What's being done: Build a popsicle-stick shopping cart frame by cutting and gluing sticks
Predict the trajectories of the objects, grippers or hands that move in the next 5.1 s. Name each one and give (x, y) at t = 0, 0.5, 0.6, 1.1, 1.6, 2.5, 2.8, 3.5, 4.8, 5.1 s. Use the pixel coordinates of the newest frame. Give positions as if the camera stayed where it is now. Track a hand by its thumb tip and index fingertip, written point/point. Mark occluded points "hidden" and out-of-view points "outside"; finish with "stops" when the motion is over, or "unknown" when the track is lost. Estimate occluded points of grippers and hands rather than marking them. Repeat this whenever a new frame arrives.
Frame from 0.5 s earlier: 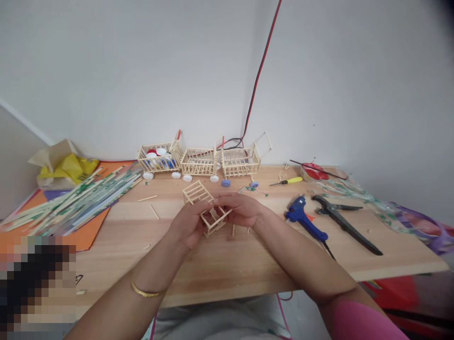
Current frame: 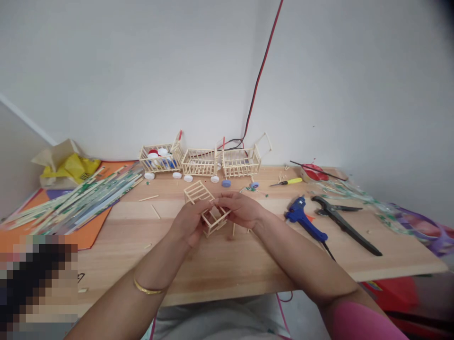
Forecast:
left hand: (217, 205)/(213, 207) (218, 204)/(213, 206) (217, 205)/(211, 206) (215, 207)/(211, 206) (213, 194)/(209, 205) (205, 207)/(201, 214) (204, 205)/(202, 213) (204, 202)/(203, 211) (214, 212)/(204, 215) (214, 212)/(204, 215)
right hand: (213, 203)/(212, 206) (215, 200)/(215, 210) (214, 202)/(215, 206) (218, 194)/(216, 199) (217, 200)/(223, 208) (210, 201)/(219, 209) (213, 204)/(217, 207) (215, 208)/(216, 209) (211, 208)/(212, 210) (212, 208)/(218, 211)

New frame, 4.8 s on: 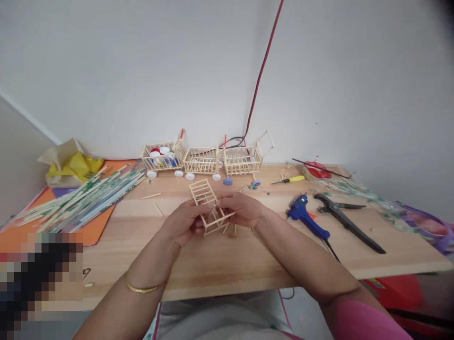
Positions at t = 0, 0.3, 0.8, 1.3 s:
left hand: (216, 209)/(205, 212) (216, 209)/(206, 212) (217, 208)/(205, 211) (203, 193)/(201, 210)
right hand: (213, 205)/(214, 208) (214, 205)/(220, 208) (218, 197)/(220, 210) (216, 202)/(223, 209)

